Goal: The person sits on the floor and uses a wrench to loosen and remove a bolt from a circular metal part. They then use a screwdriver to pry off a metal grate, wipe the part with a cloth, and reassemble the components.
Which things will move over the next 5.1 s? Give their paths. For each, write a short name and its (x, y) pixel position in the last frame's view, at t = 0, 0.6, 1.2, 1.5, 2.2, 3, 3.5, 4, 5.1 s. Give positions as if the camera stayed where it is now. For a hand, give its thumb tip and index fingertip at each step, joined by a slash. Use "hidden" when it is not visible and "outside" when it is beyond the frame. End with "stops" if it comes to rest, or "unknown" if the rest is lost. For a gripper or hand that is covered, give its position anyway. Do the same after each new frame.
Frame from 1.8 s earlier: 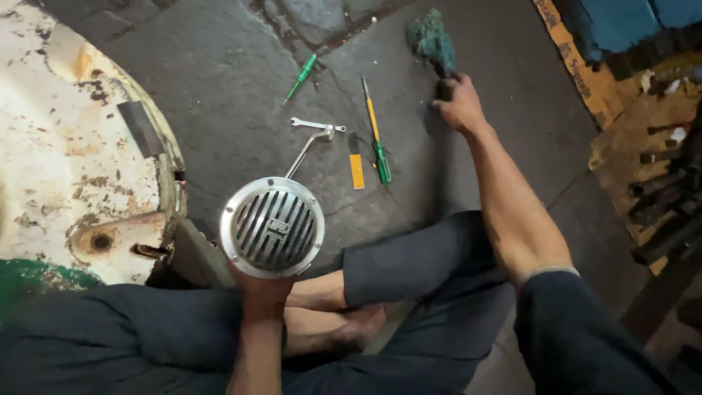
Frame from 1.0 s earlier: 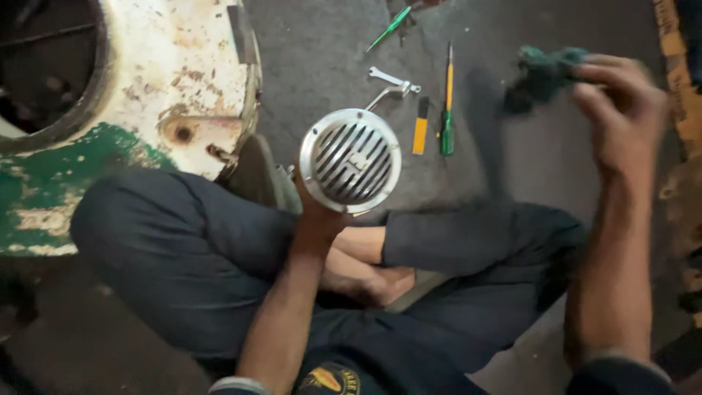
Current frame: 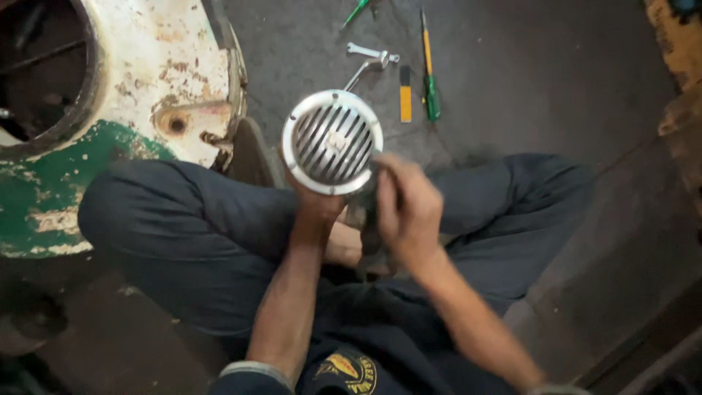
round chrome horn with slotted grille: (332, 143) (333, 142) (329, 128) (330, 133) (377, 205) (372, 229) (391, 282) (395, 342) (405, 348)
dirty blue-green rag: (373, 219) (406, 191) (359, 223) (428, 189) (497, 110) stops
left hand: (281, 140)/(317, 118) (282, 139)/(317, 118) (278, 138)/(307, 114) (272, 139)/(302, 114) (348, 177)/(371, 174) (379, 211)/(377, 188) (385, 254)/(411, 247) (376, 355)/(418, 325) (395, 351)/(429, 328)
right hand: (380, 160)/(377, 136) (420, 165)/(415, 147) (364, 194)/(362, 169) (432, 150)/(439, 127) (378, 165)/(367, 150) (371, 160)/(377, 169) (316, 182)/(301, 172) (378, 220)/(365, 210) (366, 264)/(352, 239)

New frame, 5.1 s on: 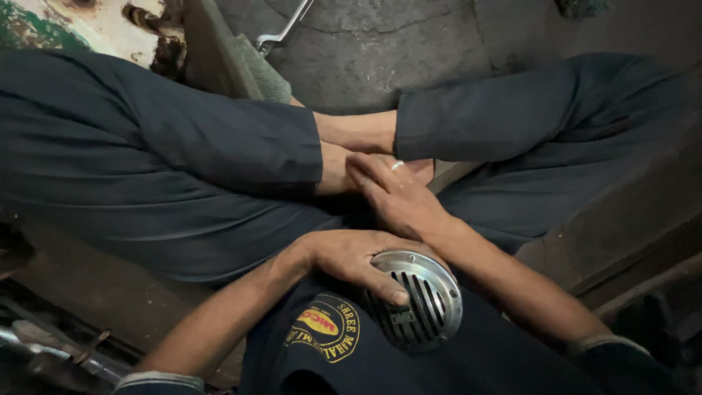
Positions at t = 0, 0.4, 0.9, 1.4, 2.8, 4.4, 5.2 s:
round chrome horn with slotted grille: (415, 300) (416, 304) (417, 301) (416, 303) (415, 300) hidden outside
right hand: (369, 195)/(353, 164) (372, 198)/(347, 160) (362, 196)/(340, 159) (367, 193)/(346, 163) (378, 182)/(352, 162) outside outside

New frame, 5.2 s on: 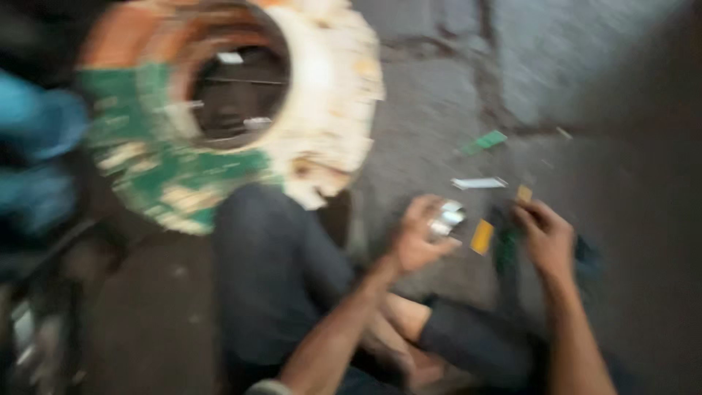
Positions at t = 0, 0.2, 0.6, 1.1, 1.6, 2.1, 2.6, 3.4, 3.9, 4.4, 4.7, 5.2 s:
round chrome horn with slotted grille: (446, 219) (446, 230) (443, 229) (455, 229) (456, 232) (451, 238) stops
dark grey sandpaper strip: hidden (394, 109) (394, 109) (394, 109) (459, 129) (474, 238) hidden hidden hidden hidden hidden hidden
left hand: (455, 246)/(449, 204) (447, 251)/(453, 212) (445, 248)/(451, 210) (456, 250)/(460, 211) (454, 254)/(464, 215) (447, 257)/(460, 221) stops
right hand: (520, 212)/(516, 206) (513, 206)/(514, 197) (516, 197)/(518, 189) (445, 156)/(439, 135) (456, 140)/(457, 135) (471, 246)/(478, 240) (466, 250)/(466, 234) stops

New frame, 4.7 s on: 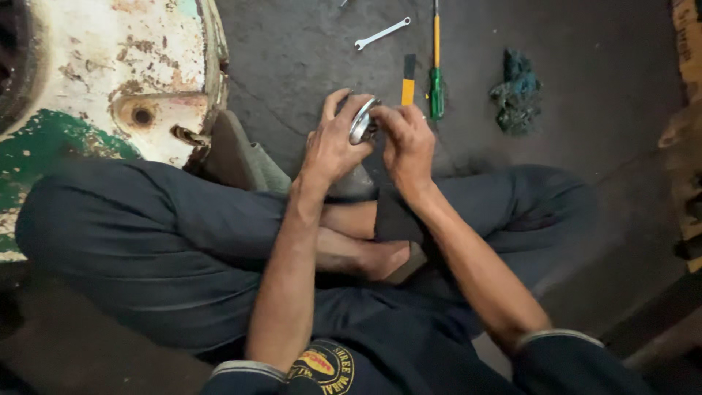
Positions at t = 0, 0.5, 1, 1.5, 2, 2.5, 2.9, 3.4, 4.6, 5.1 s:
left hand: (368, 146)/(367, 97) (369, 146)/(368, 98) (368, 147)/(368, 98) (361, 124)/(339, 83) (336, 92)/(347, 87) (332, 95)/(343, 87) stops
right hand: (385, 130)/(374, 114) (383, 130)/(374, 117) (387, 127)/(376, 112) (384, 129)/(374, 110) (381, 139)/(372, 110) (366, 143)/(357, 115) (361, 144)/(354, 116) (362, 156)/(353, 127) (364, 160)/(356, 131) (362, 162)/(356, 133)

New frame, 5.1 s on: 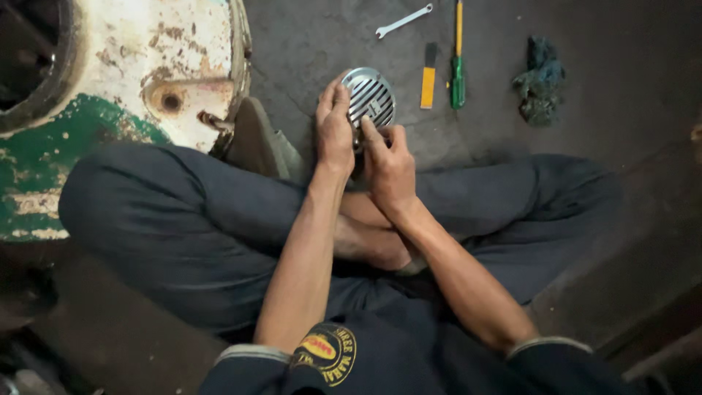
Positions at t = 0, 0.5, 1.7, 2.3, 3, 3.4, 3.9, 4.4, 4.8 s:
round chrome horn with slotted grille: (366, 103) (362, 99) (359, 102) (358, 105) (356, 104) (356, 96) (355, 93) (362, 103) (363, 100)
left hand: (338, 88)/(348, 76) (332, 93)/(336, 84) (358, 78)/(339, 76) (357, 75)/(336, 72) (357, 73)/(336, 70) (357, 73)/(335, 69) (357, 77)/(337, 77) (360, 72)/(340, 70) (360, 74)/(339, 71)
right hand: (371, 149)/(363, 120) (384, 139)/(379, 111) (386, 124)/(379, 94) (383, 121)/(377, 93) (382, 122)/(377, 93) (380, 124)/(376, 98) (383, 127)/(382, 102) stops

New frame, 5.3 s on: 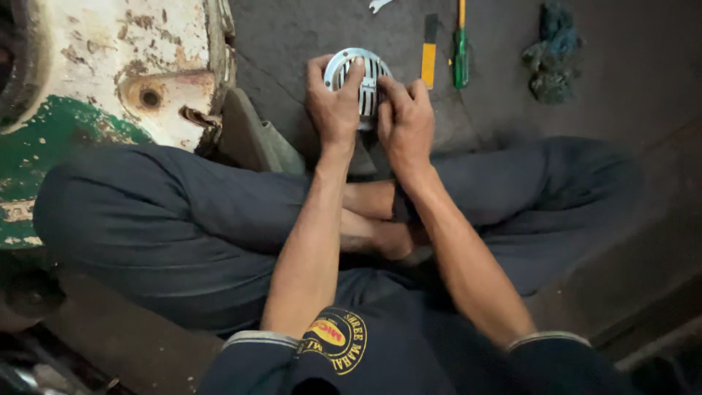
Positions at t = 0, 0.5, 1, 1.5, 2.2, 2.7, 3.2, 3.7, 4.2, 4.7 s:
right hand: (387, 123)/(384, 101) (389, 116)/(384, 92) (390, 123)/(384, 100) (391, 120)/(384, 96) (390, 119)/(384, 96) (389, 113)/(384, 91) (391, 122)/(386, 97) (393, 118)/(388, 95) (395, 112)/(390, 89) (417, 119)/(405, 106)

